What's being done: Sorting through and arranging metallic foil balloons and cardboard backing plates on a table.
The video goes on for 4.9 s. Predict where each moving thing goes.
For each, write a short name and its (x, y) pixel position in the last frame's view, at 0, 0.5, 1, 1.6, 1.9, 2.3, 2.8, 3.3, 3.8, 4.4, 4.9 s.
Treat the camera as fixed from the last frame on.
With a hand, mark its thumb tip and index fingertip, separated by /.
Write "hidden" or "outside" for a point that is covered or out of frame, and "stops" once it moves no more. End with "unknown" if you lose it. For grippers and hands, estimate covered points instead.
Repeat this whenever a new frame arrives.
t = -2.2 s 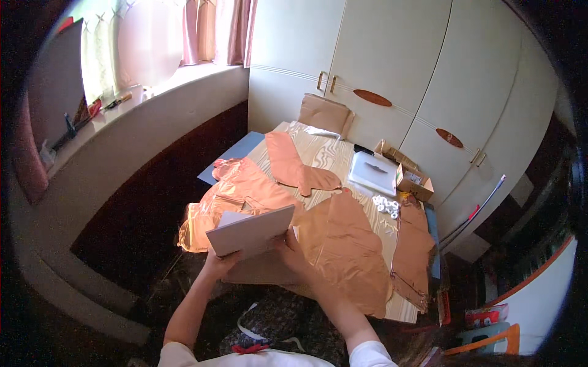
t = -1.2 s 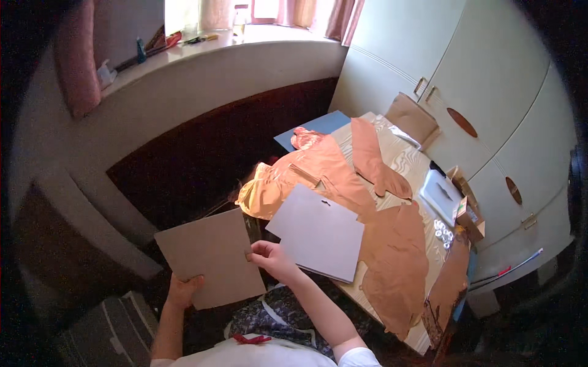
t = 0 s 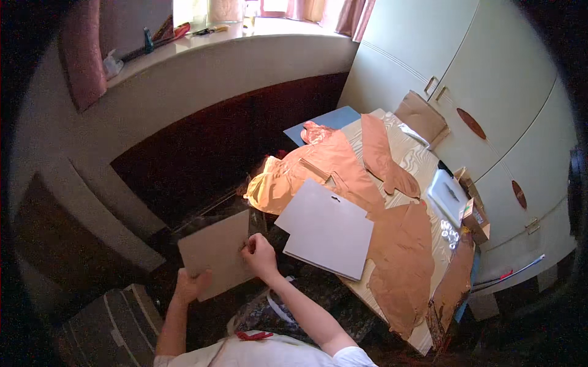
stack of cardboard backing plates: (219, 254) (215, 256) (220, 260) (197, 248) (216, 230) (247, 207) (315, 214) (301, 206) stops
stack of cardboard backing plates: (328, 231) (328, 231) (328, 231) (328, 231) (324, 228) (348, 199) (416, 200) (334, 220) (324, 194) (323, 202) (327, 203)
single cardboard sheet: hidden hidden hidden hidden hidden hidden hidden hidden hidden (364, 181) (376, 179)
left hand: (207, 270)/(202, 261) (203, 268)/(204, 255) (205, 272)/(207, 260) (188, 264)/(192, 254) (204, 251)/(210, 240) (241, 229)/(248, 220) (325, 226)/(329, 221) (327, 284)/(323, 248) (308, 224)/(309, 206) (307, 212)/(311, 203) (318, 211)/(321, 202)
right hand: (246, 246)/(250, 243) (246, 244)/(234, 244) (243, 253)/(237, 251) (254, 275)/(249, 255) (317, 259)/(316, 238) (362, 233)/(368, 214) (417, 247)/(432, 229) (346, 264)/(355, 243) (343, 241)/(366, 214) (363, 213)/(378, 201) (365, 209)/(377, 197)

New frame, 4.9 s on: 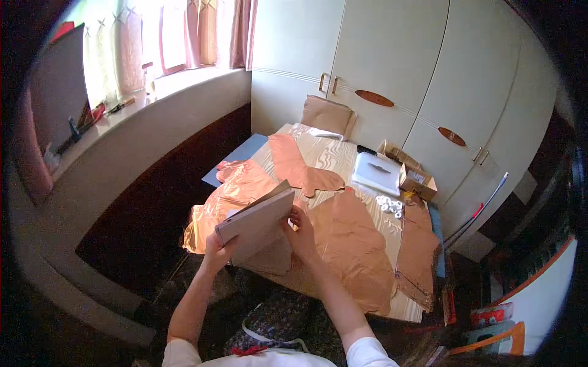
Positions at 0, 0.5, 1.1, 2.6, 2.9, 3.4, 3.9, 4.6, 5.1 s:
stack of cardboard backing plates: (257, 228) (258, 227) (247, 228) (235, 238) (301, 297) (287, 298) (283, 295) (338, 261) (301, 265)
stack of cardboard backing plates: hidden hidden hidden hidden hidden hidden hidden (253, 253) (268, 239)
single cardboard sheet: (276, 190) (285, 191) (418, 234) outside outside outside outside hidden hidden
left hand: (236, 236)/(237, 228) (237, 237)/(238, 236) (236, 251)/(228, 232) (235, 269)/(232, 251) (279, 311)/(278, 299) (272, 318)/(270, 305) (269, 314)/(267, 299) (230, 258)/(237, 258) (229, 281)/(214, 263)
right hand: (282, 219)/(290, 205) (298, 202)/(294, 196) (450, 249)/(460, 241) outside (365, 336)/(377, 321) (330, 319)/(339, 301) (322, 307)/(327, 294) (366, 273)/(369, 262) (331, 279)/(332, 267)

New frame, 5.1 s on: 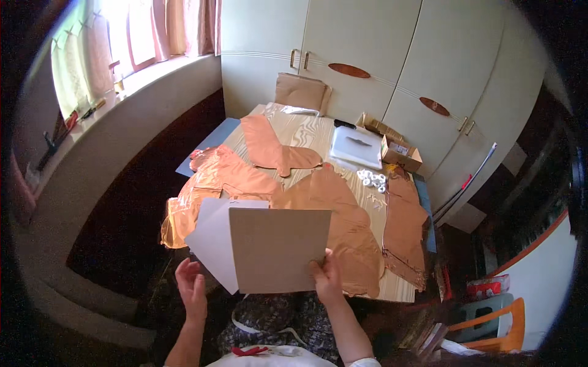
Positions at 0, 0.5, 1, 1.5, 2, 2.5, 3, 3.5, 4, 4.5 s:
stack of cardboard backing plates: (279, 250) (221, 222) (187, 246) (155, 280) (139, 282) (141, 276) (151, 264) (219, 221) (215, 219) (209, 214)
stack of cardboard backing plates: (213, 243) (213, 243) (213, 243) (213, 243) (213, 243) (213, 243) (223, 224) (287, 190) (243, 241) (220, 212)
left hand: (206, 273)/(190, 255) (208, 238)/(207, 230) (187, 264)/(186, 260) (169, 298)/(165, 291) (151, 299)/(148, 287) (147, 295)/(147, 285) (153, 284)/(159, 272) (222, 227)/(228, 219) (224, 275)/(228, 256) (201, 241)/(199, 227)
right hand: (312, 263)/(312, 250) (256, 222)/(256, 214) (238, 238)/(235, 228) (207, 262)/(203, 254) (174, 260)/(168, 261) (202, 305)/(187, 279) (251, 245)/(247, 228) (313, 235)/(314, 212) (265, 281)/(256, 266) (261, 227)/(270, 202)

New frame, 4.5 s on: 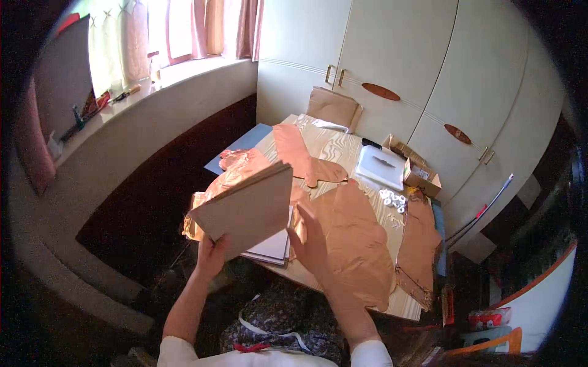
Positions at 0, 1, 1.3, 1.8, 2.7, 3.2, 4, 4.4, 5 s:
stack of cardboard backing plates: (246, 213) (243, 254) (244, 266) (246, 270) (226, 267) (221, 274) (222, 278) (220, 276) (216, 275)
left hand: (225, 237)/(225, 225) (229, 272)/(228, 257) (231, 282)/(231, 273) (237, 296)/(229, 277) (215, 289)/(209, 269) (211, 292)/(209, 282) (213, 294)/(210, 282) stops
right hand: (286, 231)/(298, 209) (281, 251)/(278, 245) (283, 267)/(283, 261) (285, 266)/(290, 259) (261, 266)/(256, 261) (257, 275)/(254, 269) (257, 278)/(254, 273) (252, 269)/(254, 265) (254, 263)/(255, 256)

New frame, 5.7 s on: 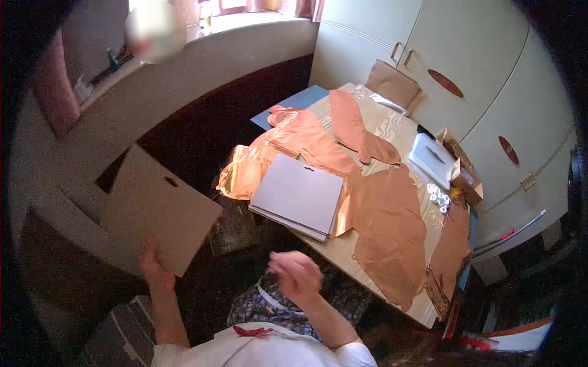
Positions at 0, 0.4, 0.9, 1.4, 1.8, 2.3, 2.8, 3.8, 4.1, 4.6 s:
stack of cardboard backing plates: (158, 211) (157, 214) (185, 206) (184, 209) (211, 210) (295, 190) (295, 198) (295, 194) (319, 189) (341, 196)
left hand: (151, 240)/(155, 233) (148, 242)/(150, 237) (169, 234)/(170, 226) (171, 238)/(168, 225) (193, 232)/(200, 221) (289, 202)/(296, 195) (285, 240)/(288, 232) (287, 236)/(279, 223) (295, 211)/(281, 190) (315, 214)/(309, 189)
right hand: (280, 258)/(275, 247) (283, 259)/(279, 251) (301, 292)/(303, 287) (270, 307)/(269, 305) (249, 292)/(243, 283) (334, 173)/(335, 163) (310, 188)/(315, 173) (315, 187)/(315, 172) (351, 206)/(357, 180) (353, 220)/(365, 198)

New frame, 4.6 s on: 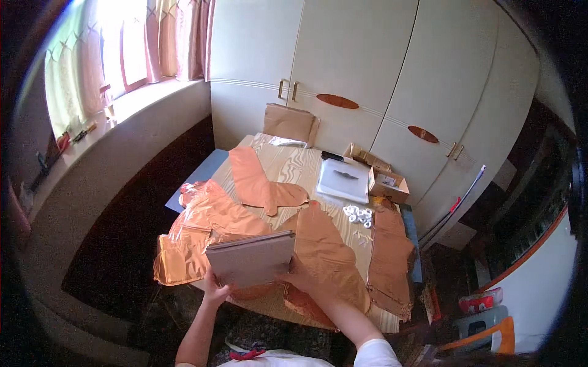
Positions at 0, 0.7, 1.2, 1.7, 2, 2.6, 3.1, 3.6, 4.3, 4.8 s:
stack of cardboard backing plates: (252, 260) (243, 261) (270, 209) (289, 157) (291, 166) stops
left hand: (235, 282)/(222, 263) (213, 268)/(203, 237) (231, 210)/(235, 202) (272, 154)/(273, 157) (274, 163)/(276, 167) (274, 184)/(266, 175) (277, 202)/(273, 188) (278, 206)/(268, 188) (272, 203)/(270, 184) (271, 198)/(272, 185)
right hand: (272, 274)/(277, 250) (269, 271)/(270, 251) (303, 201)/(310, 184) (327, 258)/(332, 244) (338, 272)/(343, 260) (324, 275)/(327, 263) (294, 209)/(297, 201) (280, 208)/(276, 188) (284, 178)/(290, 170) (290, 204)/(295, 197)

